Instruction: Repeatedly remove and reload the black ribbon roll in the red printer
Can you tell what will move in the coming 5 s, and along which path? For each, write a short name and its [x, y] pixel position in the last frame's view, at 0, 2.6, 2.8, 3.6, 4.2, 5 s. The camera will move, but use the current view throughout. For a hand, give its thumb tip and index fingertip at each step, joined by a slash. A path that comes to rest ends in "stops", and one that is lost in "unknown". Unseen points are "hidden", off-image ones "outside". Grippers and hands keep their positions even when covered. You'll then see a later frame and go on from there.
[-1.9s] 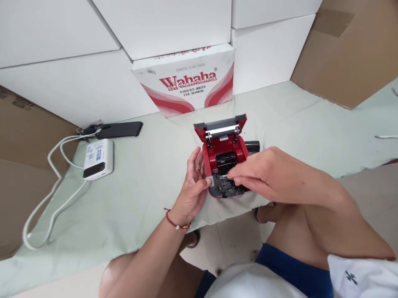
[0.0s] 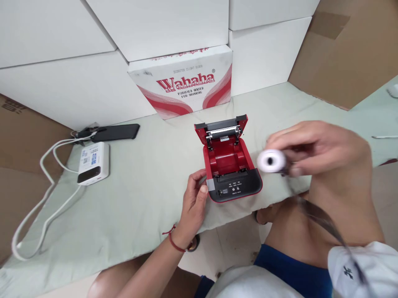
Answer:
thicker black ribbon roll with smooth tail: [274, 161] [242, 203] [242, 203] [228, 164] [227, 164] [265, 145]
left hand: [202, 184]/[208, 172] [214, 181]/[201, 152] [215, 181]/[202, 151] [212, 180]/[208, 163] stops

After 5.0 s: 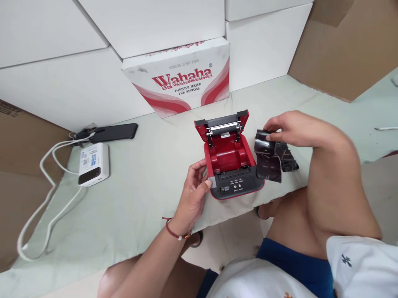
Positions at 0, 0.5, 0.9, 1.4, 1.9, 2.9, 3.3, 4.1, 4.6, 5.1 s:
thin black ribbon roll with crinkled tail: [283, 149] [278, 136] [315, 149] [232, 158] [230, 157] [228, 163] [230, 164] [226, 175] stops
thicker black ribbon roll with smooth tail: [265, 141] [272, 192] stops
left hand: [212, 177]/[208, 162] [212, 177]/[207, 162] [212, 176]/[208, 163] [212, 177]/[209, 164] [212, 178]/[208, 164] [208, 178]/[202, 167] [214, 197]/[210, 176] [224, 207]/[236, 197] [204, 197]/[209, 175] [206, 182]/[196, 153]
right hand: [270, 138]/[264, 135] [278, 142]/[271, 133] [312, 148]/[285, 143] [235, 160]/[225, 159] [231, 158]/[221, 157] [237, 165]/[229, 164] [236, 162]/[230, 164] [236, 149]/[223, 146] [253, 172]/[234, 174] [242, 138]/[245, 144]

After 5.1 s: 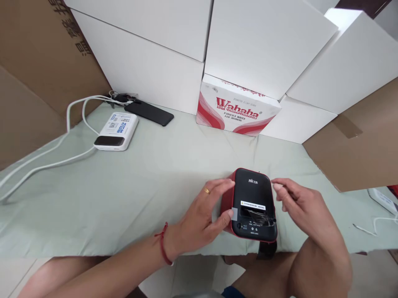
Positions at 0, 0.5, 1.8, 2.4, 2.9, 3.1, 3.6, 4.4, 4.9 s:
red printer with black hinged lid: [251, 203] [241, 193] [239, 190] stops
thin black ribbon roll with crinkled tail: [257, 217] [257, 217] [257, 217] [257, 184] [269, 234] stops
thicker black ribbon roll with smooth tail: [267, 249] [267, 249] [267, 249] [267, 249] [267, 249] [264, 236] [250, 188] [252, 212] [252, 212]
left hand: [229, 211]/[238, 183] [223, 204]/[222, 179] [230, 203]/[219, 165] [227, 203]/[220, 170] [226, 204]/[220, 170] [226, 204]/[219, 170] [226, 203]/[220, 170] [226, 203]/[219, 170] [224, 205]/[232, 184]
right hand: [272, 187]/[266, 190] [251, 180]/[249, 183] [246, 200]/[236, 198] [261, 193]/[256, 183] [273, 200]/[267, 192] [264, 209]/[254, 206] [257, 195]/[243, 184] [253, 175]/[253, 153] [255, 196]/[246, 193]

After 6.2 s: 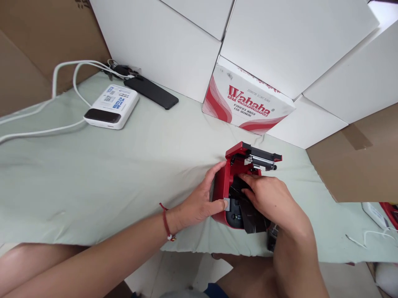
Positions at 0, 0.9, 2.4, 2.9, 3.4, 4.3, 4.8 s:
thin black ribbon roll with crinkled tail: [272, 238] [272, 238] [244, 179] [249, 207] stops
thicker black ribbon roll with smooth tail: [243, 185] [271, 191] [260, 238] stops
right hand: [249, 188]/[239, 178] [274, 190]/[268, 186] [246, 184]/[237, 171] [275, 178]/[270, 166] [275, 190]/[266, 179] [270, 208]/[254, 201] [262, 206]/[247, 200]

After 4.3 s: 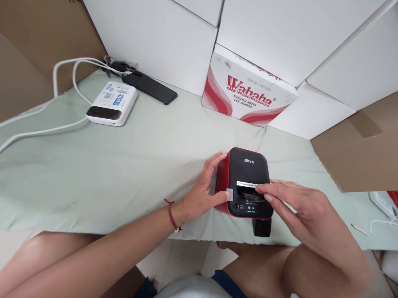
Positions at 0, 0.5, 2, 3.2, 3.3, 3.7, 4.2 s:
thin black ribbon roll with crinkled tail: [250, 195] [250, 195] [278, 185] [276, 215] [276, 215] [276, 215] hidden
thicker black ribbon roll with smooth tail: [262, 227] [262, 227] [262, 227] [246, 172] [245, 175] [241, 178] [241, 178]
right hand: [271, 196]/[255, 190] [263, 195]/[248, 190] [282, 184]/[278, 177] [252, 177]/[240, 170] [250, 178]/[239, 173] [271, 159]/[269, 137] [264, 188]/[251, 182]

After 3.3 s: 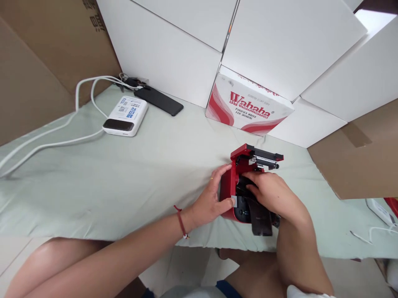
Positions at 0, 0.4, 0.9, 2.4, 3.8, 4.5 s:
thin black ribbon roll with crinkled tail: [276, 221] [276, 221] hidden hidden [296, 210] [250, 185]
thicker black ribbon roll with smooth tail: [247, 182] [244, 186] [244, 186] [246, 184] [268, 187] [268, 187]
right hand: [252, 185]/[241, 180] [272, 168]/[269, 149] [266, 195]/[253, 189] [250, 186]/[241, 181] [296, 215]/[285, 206] [254, 189]/[245, 182]

